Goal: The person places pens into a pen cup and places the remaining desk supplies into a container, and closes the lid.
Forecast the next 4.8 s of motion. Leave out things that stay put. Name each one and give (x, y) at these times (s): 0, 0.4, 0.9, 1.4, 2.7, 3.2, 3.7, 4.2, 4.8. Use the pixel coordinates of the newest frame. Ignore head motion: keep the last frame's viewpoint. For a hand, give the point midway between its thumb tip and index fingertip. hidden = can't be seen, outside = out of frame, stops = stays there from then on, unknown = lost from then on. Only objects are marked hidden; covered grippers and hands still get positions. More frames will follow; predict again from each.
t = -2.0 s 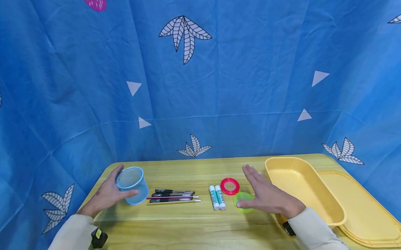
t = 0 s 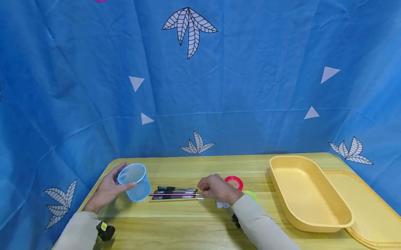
black gel pen: (177, 189) (177, 189) (177, 189) (177, 185) (161, 161) (153, 166) (138, 179) stops
right hand: (200, 191) (196, 188) (196, 189) (196, 181) (181, 152) (168, 154) (155, 163) (171, 167) (186, 178)

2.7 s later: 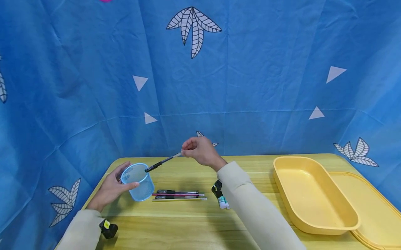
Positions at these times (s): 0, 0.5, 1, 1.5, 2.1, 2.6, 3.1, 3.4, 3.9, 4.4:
black gel pen: (164, 161) (156, 165) (141, 178) stops
black gel pen: (178, 192) (178, 192) (178, 192) (178, 192) (178, 192) (178, 192) (178, 192) (178, 192) (177, 185) (172, 170)
right hand: (184, 152) (171, 154) (158, 162) (174, 166) (189, 178) (194, 186) (197, 193) (198, 192) (194, 177) (190, 161)

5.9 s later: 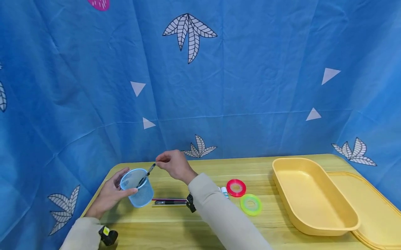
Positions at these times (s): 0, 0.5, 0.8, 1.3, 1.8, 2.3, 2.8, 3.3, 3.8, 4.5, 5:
black gel pen: (175, 203) (175, 203) (175, 203) (175, 203) (175, 203) (175, 203) (176, 204) (175, 206) (174, 200) (171, 190) (168, 179)
right hand: (158, 162) (170, 164) (179, 165) (191, 170) (197, 185) (196, 197) (197, 203) (197, 203) (193, 194) (190, 178) (187, 167)

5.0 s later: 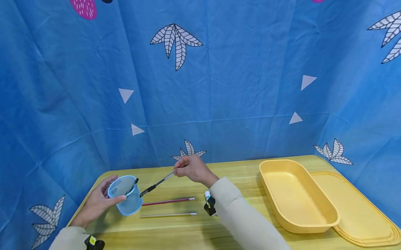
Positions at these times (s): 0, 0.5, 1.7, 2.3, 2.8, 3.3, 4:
black gel pen: (157, 184) (151, 177) (137, 181) (131, 186) stops
right hand: (176, 172) (170, 164) (149, 167) (152, 172) (167, 173) (180, 179) (187, 188)

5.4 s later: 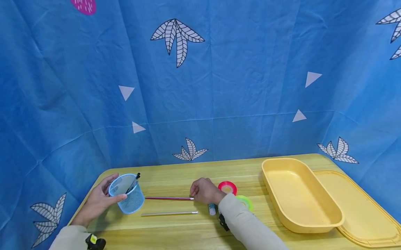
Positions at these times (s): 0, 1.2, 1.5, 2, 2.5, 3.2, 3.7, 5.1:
red pencil: (169, 199) (167, 178) (162, 173) (157, 170) (156, 168) (152, 165) (143, 169) (133, 182)
right hand: (196, 197) (191, 172) (188, 166) (183, 160) (182, 153) (174, 149) (161, 149) (170, 165)

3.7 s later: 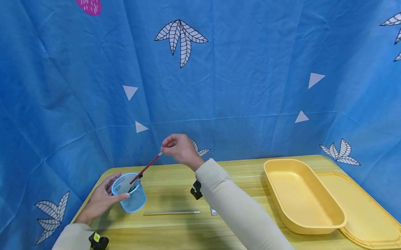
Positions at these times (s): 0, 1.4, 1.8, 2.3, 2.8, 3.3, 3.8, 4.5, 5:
red pencil: (146, 168) (135, 181) stops
yellow pencil: (172, 213) (172, 213) (172, 213) (172, 213) (172, 213) (172, 213) (172, 215) (170, 218) (173, 199)
right hand: (164, 149) (173, 165) (185, 169) (193, 181) (195, 196) (195, 207) (197, 215) (197, 213) (196, 192)

